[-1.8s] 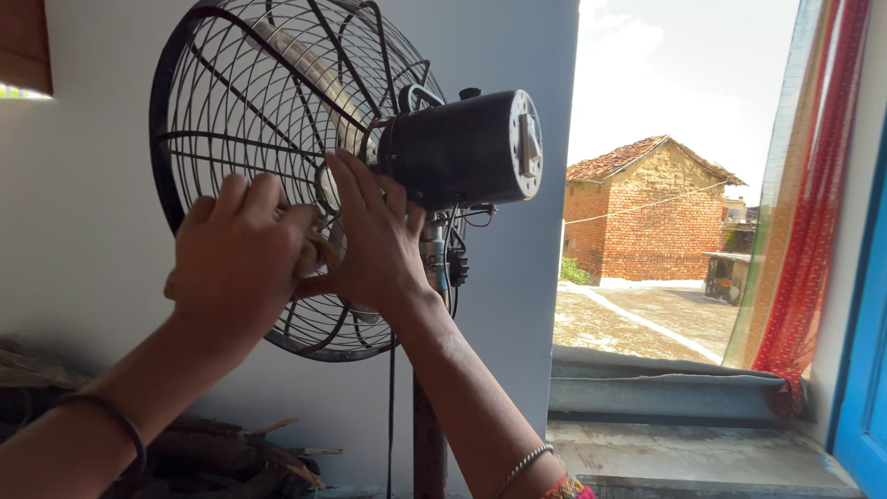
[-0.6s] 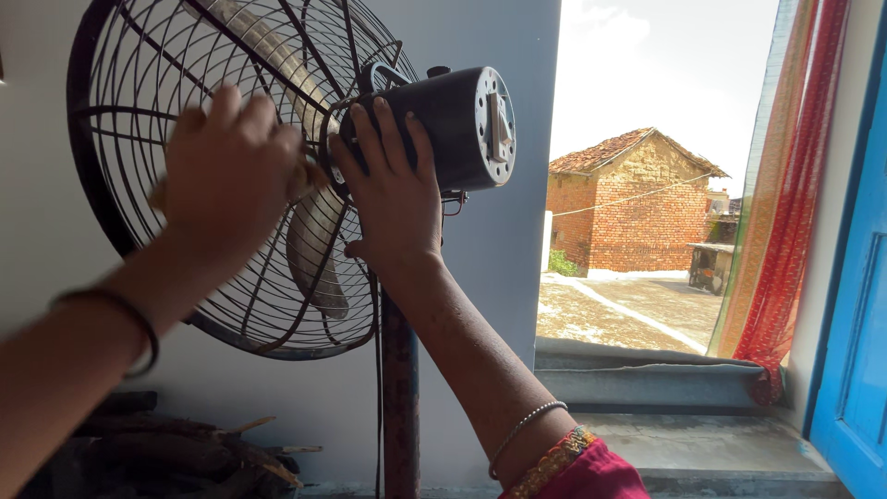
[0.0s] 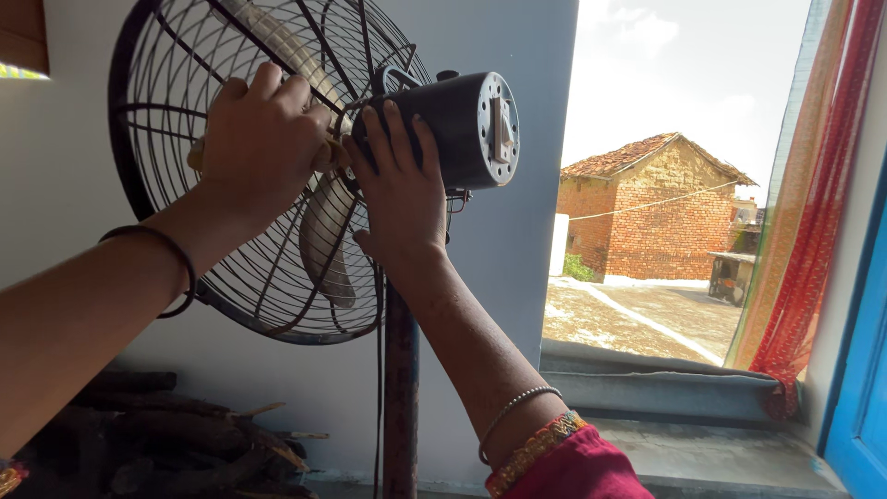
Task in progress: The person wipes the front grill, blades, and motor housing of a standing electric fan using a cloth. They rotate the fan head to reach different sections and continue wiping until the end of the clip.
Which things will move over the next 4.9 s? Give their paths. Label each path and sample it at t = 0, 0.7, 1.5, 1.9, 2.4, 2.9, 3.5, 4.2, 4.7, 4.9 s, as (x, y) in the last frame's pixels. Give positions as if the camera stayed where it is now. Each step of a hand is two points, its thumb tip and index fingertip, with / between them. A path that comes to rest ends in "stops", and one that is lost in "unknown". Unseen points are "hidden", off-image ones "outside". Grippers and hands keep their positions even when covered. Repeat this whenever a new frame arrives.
black pedestal fan: (344, 150) (351, 162) (362, 167) (359, 163) (358, 170) (346, 187) (350, 186) (353, 183) (352, 185) (357, 194)
yellow-brown cloth: (322, 152) (139, 267) (201, 291) (178, 274) (175, 288) (184, 280) (199, 312) (183, 316) (180, 308) (178, 307)
left hand: (333, 158)/(301, 141) (158, 239)/(144, 222) (211, 277)/(203, 277) (184, 259)/(183, 266) (190, 273)/(180, 266) (192, 293)/(169, 274) (204, 311)/(180, 288) (204, 314)/(177, 293) (184, 292)/(175, 284) (194, 305)/(186, 292)
right hand: (364, 240)/(352, 137) (316, 275)/(294, 350) (359, 268)/(318, 295) (352, 261)/(312, 278) (328, 266)/(320, 275) (327, 269)/(315, 280) (329, 274)/(315, 283) (325, 274)/(308, 282) (326, 280)/(308, 282) (327, 285)/(309, 294)

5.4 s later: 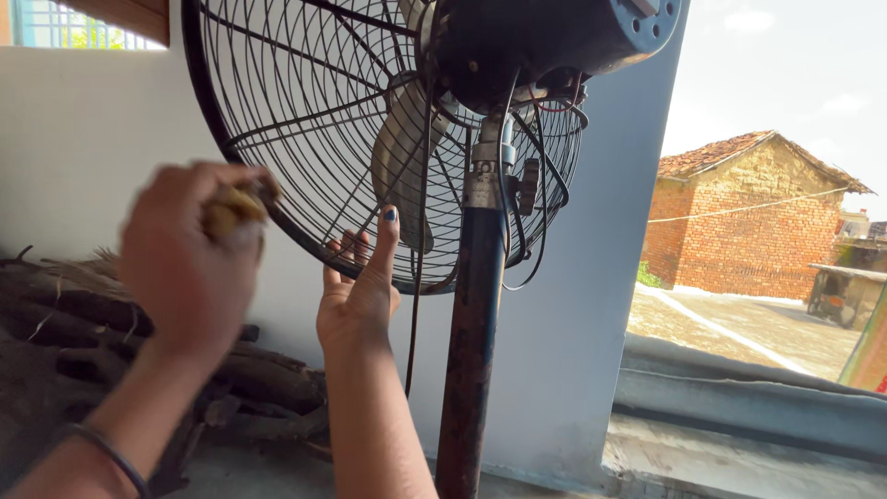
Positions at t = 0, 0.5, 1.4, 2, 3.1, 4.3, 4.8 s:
yellow-brown cloth: (236, 211) (306, 284) (246, 232) (251, 185) (326, 289) (279, 210) (337, 279)
left hand: (249, 194)/(254, 177) (318, 275)/(318, 258) (280, 213)/(240, 160) (282, 158)/(268, 137) (320, 279)/(345, 230) (282, 183)/(289, 158) (336, 265)/(348, 226)
right hand: (397, 217)/(374, 236) (398, 214)/(368, 237) (386, 216)/(366, 240) (395, 217)/(361, 230) (388, 227)/(347, 237) (397, 229)/(372, 239) (401, 229)/(355, 240)

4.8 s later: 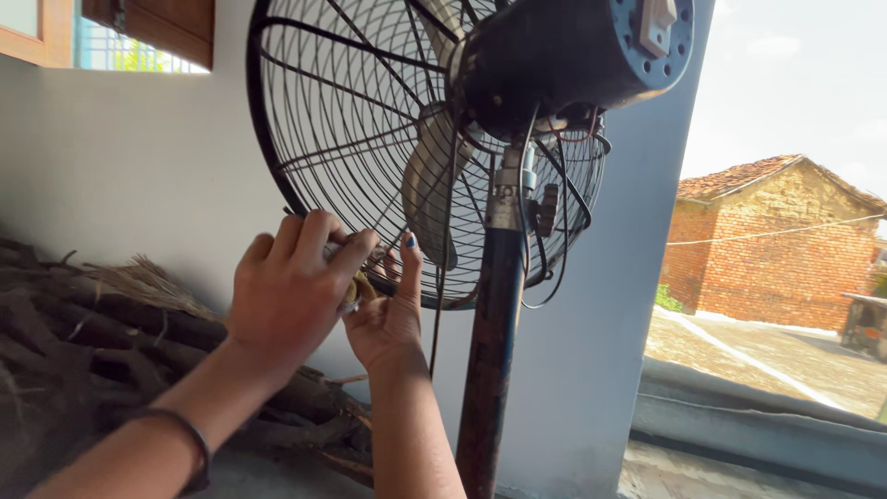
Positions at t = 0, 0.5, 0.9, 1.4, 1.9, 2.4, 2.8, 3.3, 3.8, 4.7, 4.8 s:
yellow-brown cloth: (352, 286) (375, 284) (354, 260) (378, 290) (325, 239) (378, 283) (297, 209) (294, 224) (333, 276) (337, 180) (338, 185)
left hand: (352, 272)/(365, 236) (362, 273)/(371, 234) (338, 249)/(361, 221) (378, 288)/(374, 243) (319, 213)/(344, 201) (372, 277)/(377, 237) (294, 193)/(315, 175) (305, 202)/(295, 196) (333, 270)/(328, 246) (335, 177)/(344, 143) (343, 175)/(355, 147)
right hand: (416, 241)/(372, 251) (419, 246)/(385, 249) (424, 245)/(384, 247) (419, 252)/(364, 259) (428, 246)/(385, 251) (423, 242)/(370, 248) (416, 242)/(383, 247) (408, 239)/(375, 249) (415, 241)/(379, 243) (444, 241)/(412, 257) (440, 242)/(412, 254)

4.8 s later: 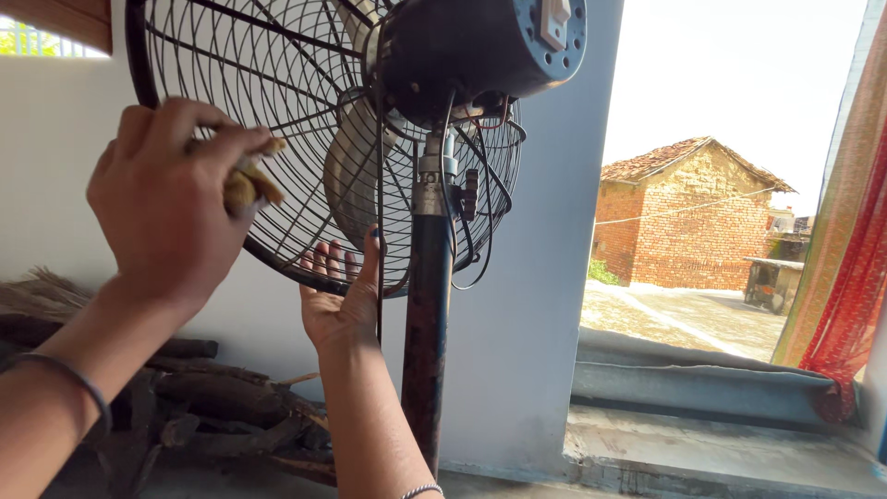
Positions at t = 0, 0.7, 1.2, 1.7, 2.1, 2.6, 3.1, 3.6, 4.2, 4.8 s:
yellow-brown cloth: (249, 180) (252, 197) (308, 255) (300, 170) (352, 242) (289, 194) (323, 238) (344, 244) (293, 243) (341, 182)
left hand: (255, 169)/(264, 137) (255, 187)/(257, 146) (299, 248)/(309, 207) (301, 164)/(294, 119) (338, 215)/(340, 183) (285, 150)/(282, 132) (307, 218)/(316, 177) (328, 226)/(327, 194) (287, 238)/(295, 186) (351, 176)/(338, 134)
right hand: (375, 233)/(349, 248) (375, 235)/(358, 246) (381, 241)/(358, 252) (367, 234)/(342, 250) (363, 238)/(321, 238) (365, 235)/(342, 247) (375, 238)/(346, 247) (377, 234)/(319, 233) (374, 239)/(353, 261) (365, 238)/(347, 243)

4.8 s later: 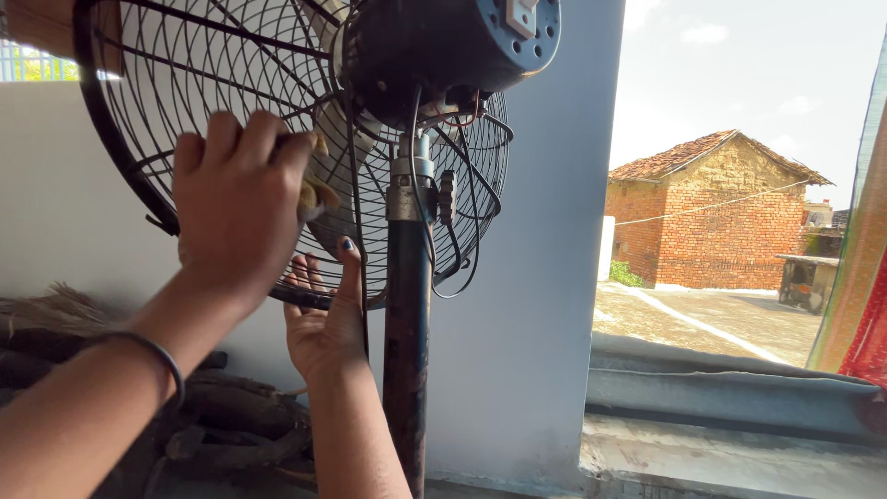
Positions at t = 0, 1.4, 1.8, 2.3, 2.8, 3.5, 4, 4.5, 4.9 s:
yellow-brown cloth: (310, 191) (303, 185) (333, 216) (357, 195) (342, 167) (344, 149) (303, 248) (269, 301) (361, 311)
left hand: (321, 186)/(305, 144) (295, 157)/(296, 133) (326, 218)/(320, 174) (332, 190)/(338, 168) (330, 166)/(331, 134) (341, 137)/(328, 114) (310, 250)/(294, 203) (293, 290)/(279, 264) (364, 302)/(356, 282)
right hand: (347, 247)/(333, 252) (354, 240)/(319, 261) (356, 250)/(324, 267) (357, 257)/(322, 262) (315, 248)/(346, 241) (381, 263)/(445, 227) (380, 272)/(427, 235) (369, 277)/(400, 239) (365, 273)/(394, 243)

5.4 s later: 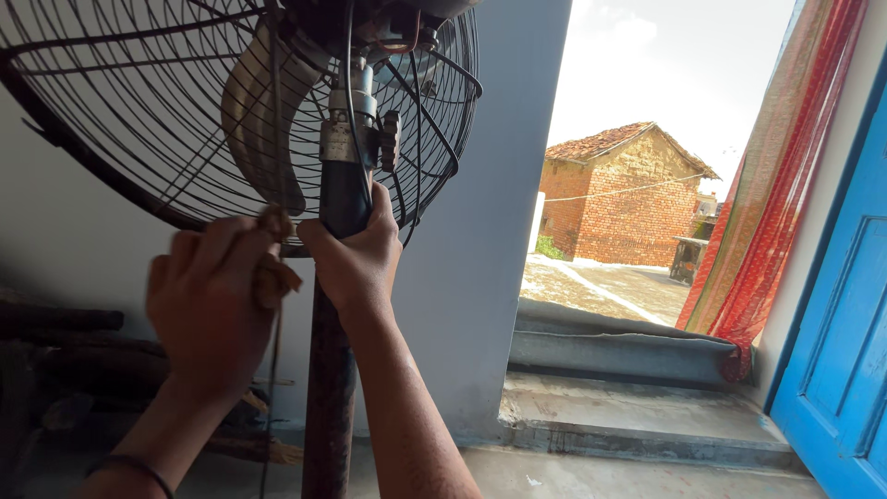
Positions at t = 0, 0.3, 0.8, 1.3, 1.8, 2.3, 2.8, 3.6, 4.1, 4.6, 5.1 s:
black pedestal fan: (312, 58) (322, 62) (322, 62) (332, 58) (332, 54) (337, 57) (347, 75) (334, 103) (335, 114) (311, 70) (326, 51)
yellow-brown cloth: (274, 266) (218, 297) (192, 290) (175, 311) (298, 273) (234, 263) (263, 254) (237, 261) (264, 270) (187, 293) (280, 196)
left hand: (280, 256)/(267, 242) (201, 240)/(182, 224) (200, 245)/(197, 229) (198, 264)/(196, 249) (289, 237)/(297, 211) (223, 245)/(234, 206) (254, 283)/(269, 250) (219, 322)/(248, 250) (276, 311)/(289, 277) (205, 319)/(228, 219) (312, 220)/(242, 116)
right hand: (306, 229)/(338, 195) (315, 226)/(377, 170) (283, 260)/(303, 290) (345, 194)/(338, 211) (323, 195)/(283, 211) (317, 189)/(286, 230) (321, 198)/(280, 232) (318, 196)/(273, 237) (313, 197)/(272, 233) (318, 205)/(277, 237) (314, 200)/(258, 191)

